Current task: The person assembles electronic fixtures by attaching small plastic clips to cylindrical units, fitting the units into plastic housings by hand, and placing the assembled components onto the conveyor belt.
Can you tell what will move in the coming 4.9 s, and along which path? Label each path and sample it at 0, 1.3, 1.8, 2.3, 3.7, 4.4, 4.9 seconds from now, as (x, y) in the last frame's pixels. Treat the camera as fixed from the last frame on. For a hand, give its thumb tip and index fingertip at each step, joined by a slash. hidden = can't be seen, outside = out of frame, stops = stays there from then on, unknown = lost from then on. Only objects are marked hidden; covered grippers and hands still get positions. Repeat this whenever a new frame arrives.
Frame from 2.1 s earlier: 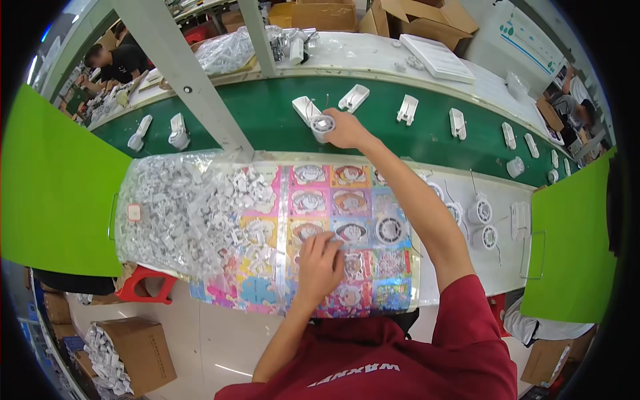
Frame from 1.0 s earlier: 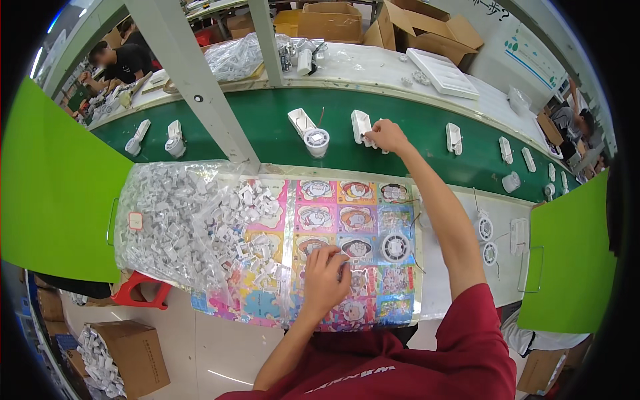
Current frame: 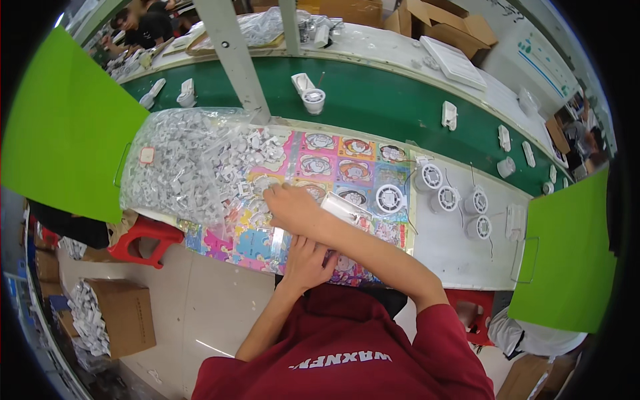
white plastic housing: hidden (316, 238) (316, 238) (316, 238) (344, 231) (346, 239) (348, 245)
white wired cylindrical unit: (389, 199) (389, 199) (401, 218) (386, 255) (404, 256) (395, 247) (395, 239)
small white plastic clip: hidden (402, 199) (416, 215) (404, 248) (413, 249) (384, 248) (361, 247)
left hand: (334, 254)/(331, 235) (377, 226)/(377, 191) (391, 230)/(403, 201) (389, 266)/(393, 235) (357, 241)/(365, 228) (334, 244)/(334, 234) (339, 260)/(349, 228)
right hand: (273, 217)/(270, 200) (391, 214)/(403, 187) (409, 226)/(419, 203) (404, 255)/(409, 235) (388, 268)/(401, 245) (382, 266)/(397, 237) (385, 257)/(370, 241)

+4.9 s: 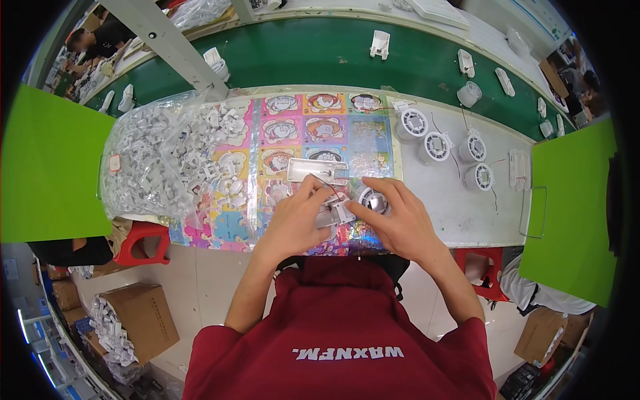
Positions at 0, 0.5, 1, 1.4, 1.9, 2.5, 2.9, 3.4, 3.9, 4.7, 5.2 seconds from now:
white plastic housing: (328, 212) (325, 203) (274, 195) (306, 44) (288, 36) stops
white plastic housing: (315, 170) (315, 170) (315, 170) (315, 170) (315, 170) (315, 170) (315, 170) (328, 174) (337, 194) (333, 196) (365, 49)
white plastic housing: (379, 44) (379, 44) (379, 44) (379, 44) (379, 44) (348, 46) (337, 125) (343, 140) stops
white plastic housing: (466, 62) (466, 62) (466, 62) (466, 62) (450, 49) (360, 31) (341, 90) (348, 106) stops
white wired cylindrical unit: (373, 202) (366, 203) (310, 183) (330, 51) (306, 52) stops
white wired cylindrical unit: (412, 124) (412, 124) (412, 124) (412, 124) (412, 124) (412, 124) (412, 124) (410, 120) (391, 195) (376, 199) (390, 78)
left hand: (324, 228)/(330, 191) (333, 216)/(336, 192) (293, 206)/(292, 183) (284, 195)/(280, 182) (287, 199)/(286, 188) (288, 197)/(287, 186) (300, 197)/(285, 167) (328, 190)/(326, 155) (323, 214)/(339, 176) (347, 209)/(342, 188) (306, 181)/(297, 161)
right hand: (373, 219)/(352, 204) (369, 218)/(346, 203) (328, 199)/(295, 197) (320, 72)/(330, 54) (435, 53)/(445, 55) (357, 44)/(360, 44) (345, 118)/(347, 113) (404, 138)/(412, 111) (389, 215)/(369, 191) (379, 216)/(355, 203) (377, 92)/(385, 66)

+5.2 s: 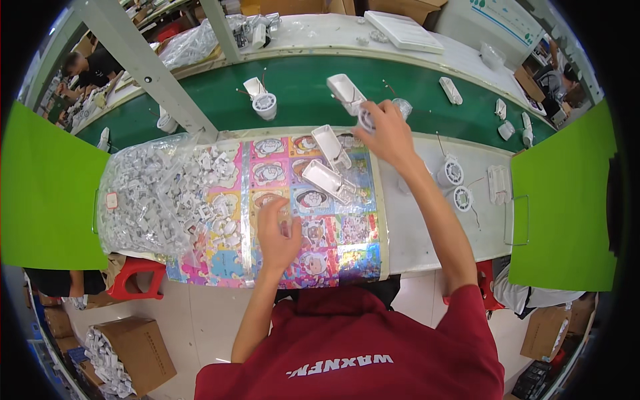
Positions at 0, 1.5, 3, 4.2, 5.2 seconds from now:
white plastic housing: (345, 92) (293, 91) stops
white plastic housing: (329, 181) (329, 181) (329, 181) (343, 187) (343, 221)
white wired cylindrical unit: (368, 119) (299, 111) stops
white wired cylindrical unit: (401, 108) (262, 259) (313, 257) (396, 235) (386, 219)
small white plastic clip: hidden hidden (336, 236) (412, 219) (357, 222)
left hand: (296, 219)/(287, 202) (278, 268)/(272, 236) (327, 261)/(319, 236) (334, 197)/(352, 173) (333, 236)/(345, 204)
right hand: (357, 131)/(364, 105) (227, 196)/(219, 194) (337, 248)/(331, 226) (380, 238)/(398, 219) (376, 235)/(369, 216)

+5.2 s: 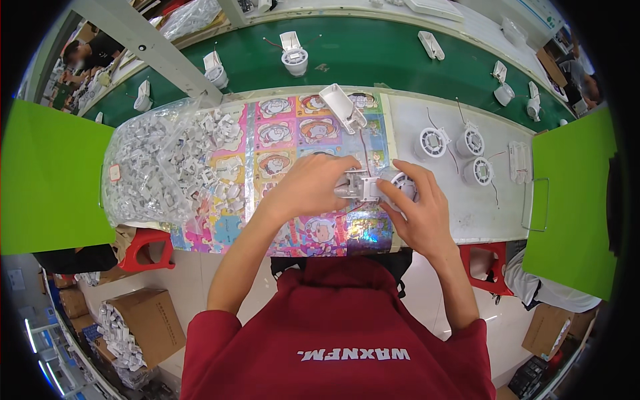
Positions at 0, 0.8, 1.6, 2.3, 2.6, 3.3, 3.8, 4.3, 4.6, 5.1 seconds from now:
white plastic housing: (352, 186) (348, 184) (354, 55) (345, 33) stops
white plastic housing: (431, 45) (431, 45) (431, 45) (409, 41) (409, 39) (363, 101) (318, 164) (318, 164) (318, 164) (333, 166)
white wired cylindrical unit: (399, 186) (390, 188) (390, 85) (349, 52) stops
white wired cylindrical unit: (432, 143) (432, 143) (432, 143) (432, 143) (432, 143) (432, 143) (432, 143) (433, 143) (416, 178) (384, 188)
left hand: (342, 202)/(355, 167) (358, 201)/(364, 171) (301, 167)/(295, 152) (306, 172)/(306, 166) (307, 172)/(306, 163) (327, 183)/(321, 161) (316, 184)/(316, 163) (432, 158)/(432, 124) (413, 188)/(418, 153) (321, 177)/(332, 141)
right hand: (388, 203)/(381, 181) (395, 200)/(371, 184) (385, 108)/(386, 74) (406, 61)/(416, 55) (412, 56)/(420, 56) (262, 167)/(248, 152) (299, 152)/(288, 126) (435, 188)/(446, 172) (426, 197)/(434, 179) (384, 210)/(388, 172)

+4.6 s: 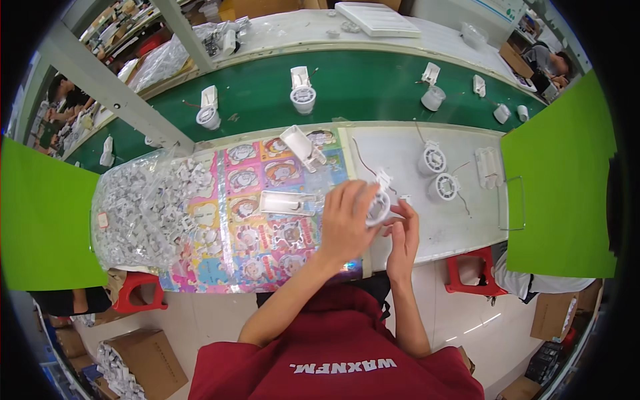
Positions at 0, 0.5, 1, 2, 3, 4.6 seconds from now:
white plastic housing: (286, 203) (299, 204) (301, 216) (303, 224) (293, 225) (275, 94)
white wired cylindrical unit: (375, 206) (345, 221) (335, 211) (337, 217) (326, 227) (288, 110)
white wired cylindrical unit: (433, 98) (433, 98) (433, 98) (433, 98) (433, 98) (265, 210)
left hand: (376, 215)/(375, 182) (290, 215)/(295, 182) (300, 229)/(304, 197) (311, 238)/(310, 204) (307, 234)/(309, 215) (298, 214)/(284, 190)
right hand: (390, 222)/(397, 203) (351, 240)/(349, 204) (342, 226)/(320, 211) (350, 231)/(324, 216) (338, 239)/(314, 228) (300, 217)/(313, 180)

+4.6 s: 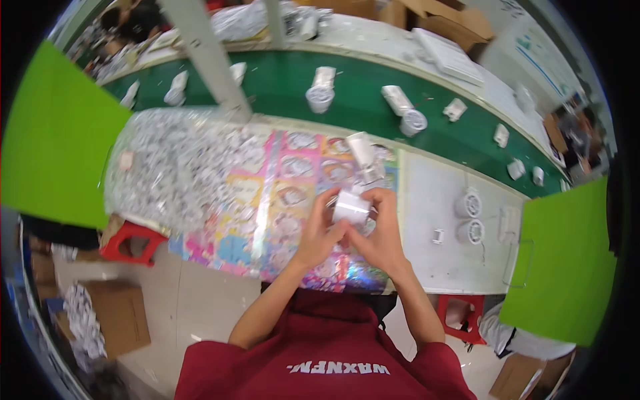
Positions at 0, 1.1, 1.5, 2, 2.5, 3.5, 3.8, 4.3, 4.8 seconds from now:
white plastic housing: (364, 157) (364, 157) (364, 157) (364, 157) (364, 157) (364, 157) (364, 157) (369, 174) (364, 159)
white wired cylindrical unit: (351, 209) (309, 220) (317, 223) (324, 228) (328, 231) (364, 271) (373, 261) (405, 166) (409, 157)
small white plastic clip: hidden hidden hidden (360, 221) (335, 222) (325, 273) (341, 258) (397, 151) hidden
left hand: (345, 218)/(335, 192) (330, 232)/(322, 199) (323, 237)/(324, 206) (316, 243)/(321, 211) (316, 244)/(322, 214) (312, 273)/(315, 268) (328, 259)/(333, 251) (353, 177)/(385, 161) (357, 172)/(369, 151)
right hand: (348, 222)/(371, 191) (397, 201)/(400, 197) (387, 231)/(392, 207) (363, 229)/(364, 216) (337, 232)/(341, 222) (321, 284)/(324, 267) (338, 269)/(341, 252) (402, 142)/(394, 140) (398, 161)/(411, 156)

